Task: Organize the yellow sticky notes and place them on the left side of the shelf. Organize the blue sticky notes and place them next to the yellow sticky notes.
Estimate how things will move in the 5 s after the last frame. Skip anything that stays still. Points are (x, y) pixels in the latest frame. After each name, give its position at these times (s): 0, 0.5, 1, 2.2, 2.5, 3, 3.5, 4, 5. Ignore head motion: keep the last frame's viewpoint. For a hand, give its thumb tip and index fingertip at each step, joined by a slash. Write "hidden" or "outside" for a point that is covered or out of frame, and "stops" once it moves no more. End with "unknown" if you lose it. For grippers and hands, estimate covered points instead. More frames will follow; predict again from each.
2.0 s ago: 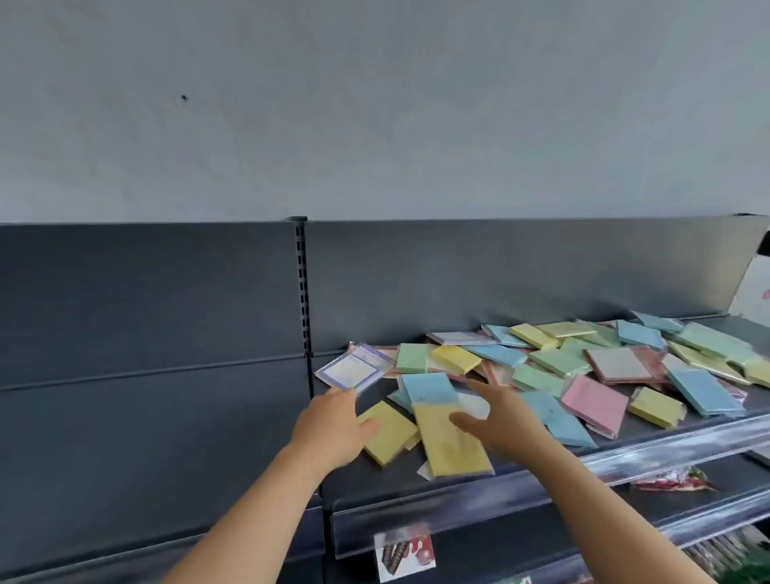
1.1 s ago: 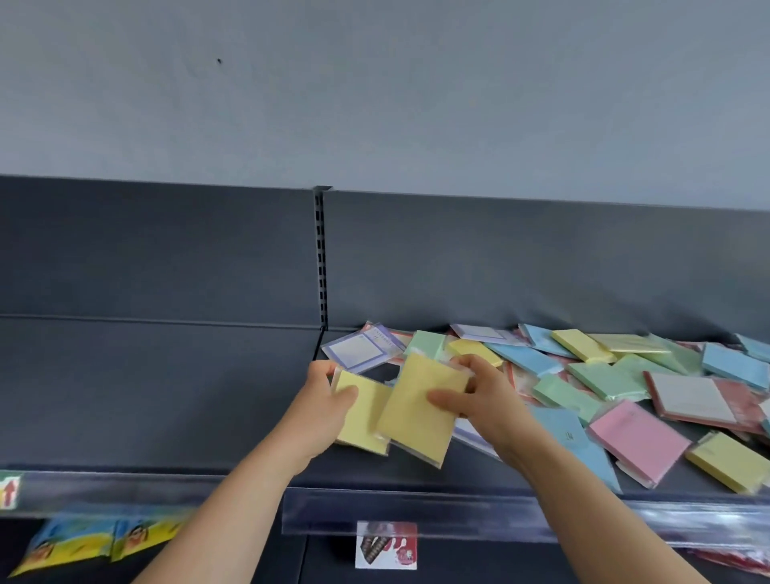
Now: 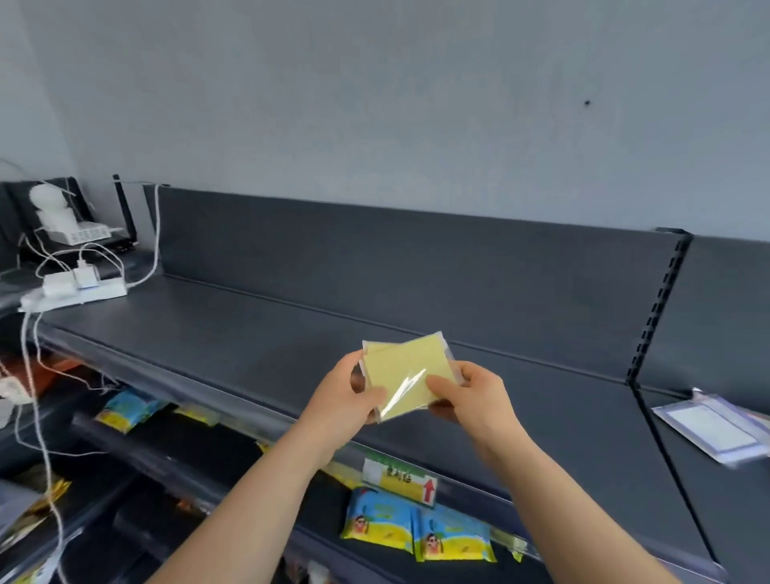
small yellow sticky note pack: (380, 365) (243, 343) (204, 312) (154, 309) (143, 308) hidden hidden hidden hidden
large yellow sticky note pack: (409, 376) (256, 339) (213, 308) (154, 302) (154, 302) hidden hidden hidden hidden
left hand: (383, 388)/(381, 354) (226, 342)/(236, 332) (187, 309)/(195, 306) (188, 287)/(200, 282) (231, 303)/(248, 297) (341, 353)/(360, 343) (542, 434)/(555, 415) (692, 430)/(674, 416) outside
right hand: (432, 383)/(430, 377) (288, 351)/(285, 347) (239, 320)/(241, 312) (217, 305)/(237, 299) (256, 328)/(279, 318) (378, 389)/(407, 372) (628, 514)/(662, 491) outside outside

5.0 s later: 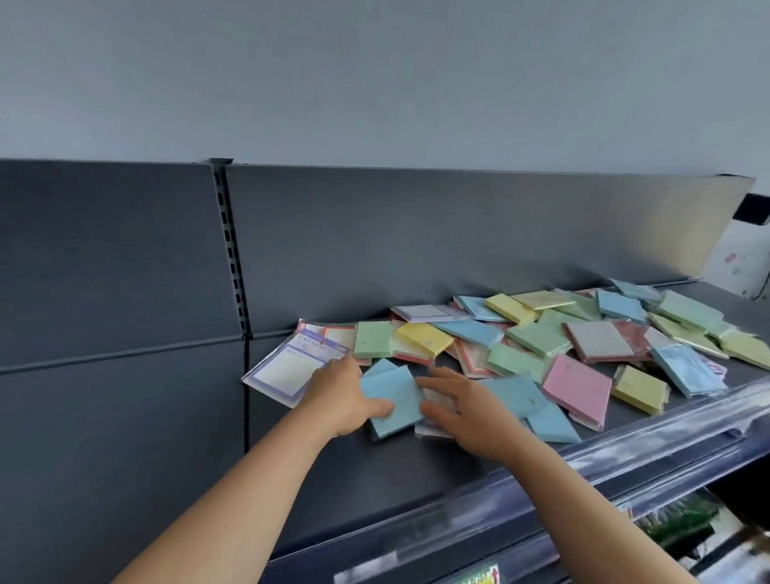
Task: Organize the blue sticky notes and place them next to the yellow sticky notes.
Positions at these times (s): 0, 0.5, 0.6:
pair of blue sticky note packs: (392, 399) (380, 393) (366, 390)
left hand: (391, 405)/(361, 384) (370, 406)/(367, 370) (352, 400)/(346, 368)
right hand: (420, 400)/(415, 371) (411, 377)/(402, 357) (401, 376)/(395, 363)

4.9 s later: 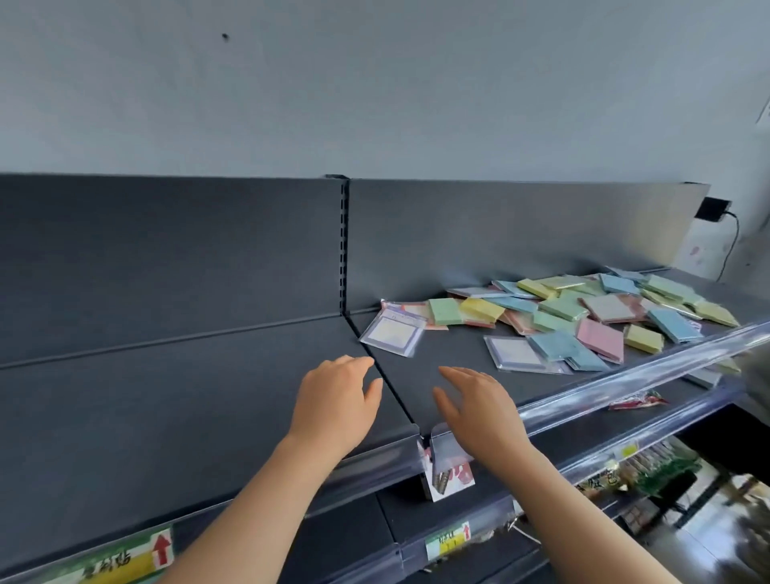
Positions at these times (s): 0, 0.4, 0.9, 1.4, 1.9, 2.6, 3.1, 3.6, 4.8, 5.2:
wide blue sticky note pack: (514, 303) (514, 303) (514, 303) (514, 303) (510, 302) (506, 299) (475, 294) (479, 297) (453, 298) (346, 323)
wide blue sticky note pack: (513, 289) (513, 289) (513, 289) (513, 289) (513, 289) (513, 289) (510, 289) (494, 293) (465, 316) (368, 341)
green sticky note pack: (445, 311) (445, 311) (445, 311) (456, 317) (457, 320) stops
left hand: (378, 371)/(374, 351) (432, 329)/(425, 329) (463, 318)/(444, 292) (466, 323)/(451, 322) (469, 322)/(447, 300) (485, 293)/(480, 289) (454, 291)/(448, 283) (458, 301)/(453, 292) (438, 311)/(431, 305) (328, 352)/(316, 336)
right hand: (437, 385)/(440, 367) (494, 348)/(496, 341) (512, 318)/(506, 320) (504, 314)/(498, 318) (529, 307)/(518, 312) (532, 316)/(518, 303) (524, 296)/(518, 299) (507, 297)/(499, 288) (469, 309)/(474, 300) (373, 328)/(376, 321)

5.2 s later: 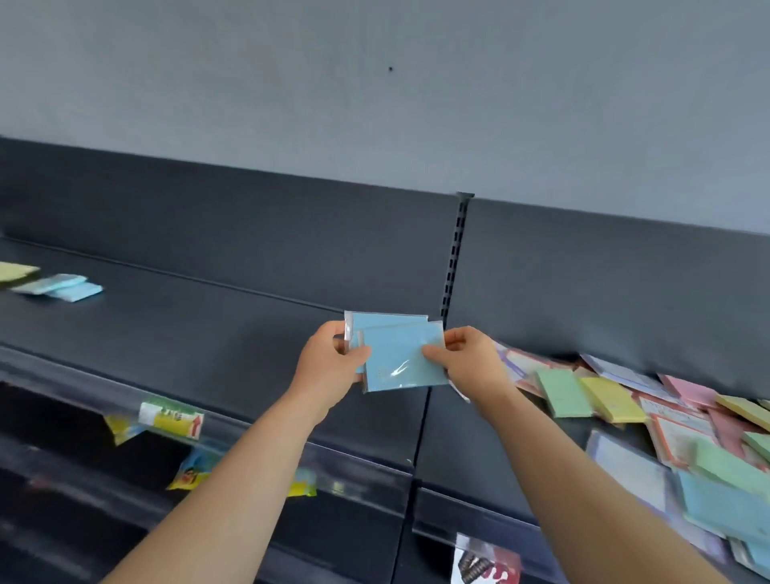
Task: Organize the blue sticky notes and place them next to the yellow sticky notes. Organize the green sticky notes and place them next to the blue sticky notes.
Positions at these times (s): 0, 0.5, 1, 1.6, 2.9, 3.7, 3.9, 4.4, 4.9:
wide blue sticky note pack: (384, 328) (113, 317) (34, 292) (35, 280) (50, 282) stops
wide blue sticky note pack: (404, 355) (142, 340) (53, 316) (46, 297) (44, 290) stops
left hand: (361, 348)/(359, 330) (80, 342)/(72, 329) outside (9, 290)/(18, 285) (118, 300)/(143, 285) (392, 398)/(411, 377) (457, 404)/(472, 382) (595, 453)/(595, 424) (613, 461)/(606, 445)
right hand: (424, 348)/(437, 344) (171, 329)/(190, 323) (79, 308)/(97, 302) (65, 292)/(78, 289) (155, 319)/(185, 303) (466, 464)/(490, 453) (545, 475)/(564, 468) (678, 492)/(678, 489) (753, 510)/(747, 507)

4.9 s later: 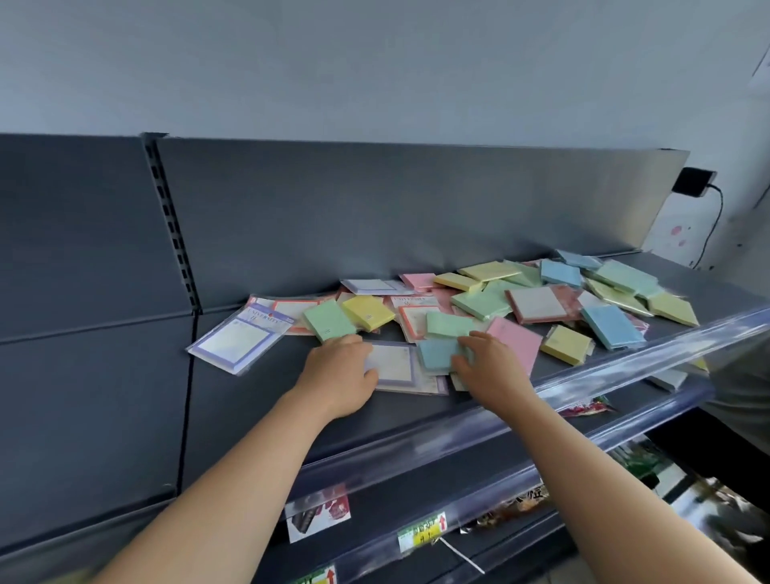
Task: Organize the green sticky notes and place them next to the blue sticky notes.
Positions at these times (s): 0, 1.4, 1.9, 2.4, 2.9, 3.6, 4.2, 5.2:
small blue sticky note pack: hidden (368, 341) (128, 371) outside hidden hidden outside outside
small blue sticky note pack: (440, 354) (417, 327) (210, 343) outside outside outside outside outside
left hand: (376, 363)/(371, 352) (357, 344)/(350, 329) (146, 373)/(149, 354) outside outside outside outside outside
right hand: (459, 351)/(458, 350) (427, 318)/(425, 318) (224, 338)/(220, 337) outside outside outside outside outside

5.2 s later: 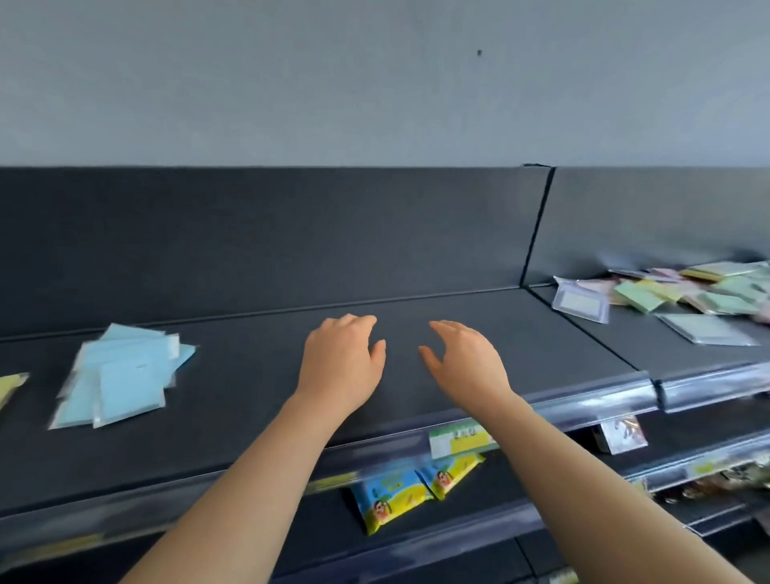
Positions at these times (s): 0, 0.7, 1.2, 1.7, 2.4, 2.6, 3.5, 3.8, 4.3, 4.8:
green sticky note pack: (639, 295) (639, 295) (639, 295) (638, 296) (646, 284) (623, 286) (431, 339) (318, 384) (252, 358) (239, 366)
green sticky note pack: (729, 303) (729, 303) (729, 303) (718, 304) (668, 288) (646, 290) (457, 323) (353, 362) (283, 344) (253, 348)
left hand: (381, 334)/(373, 316) (650, 318)/(632, 314) (658, 290)/(641, 274) (648, 297)/(624, 280) (664, 288)/(644, 279) (638, 291)/(620, 280) (447, 329)/(428, 324) (338, 369)/(313, 366) (259, 356)/(256, 350) (219, 354)/(218, 370)
right hand: (423, 342)/(432, 327) (710, 340)/(707, 331) (732, 311)/(717, 296) (723, 309)/(717, 290) (667, 305)/(658, 276) (654, 304)/(639, 275) (468, 325)/(453, 296) (367, 363)/(358, 335) (297, 351)/(296, 332) (262, 348)/(267, 334)

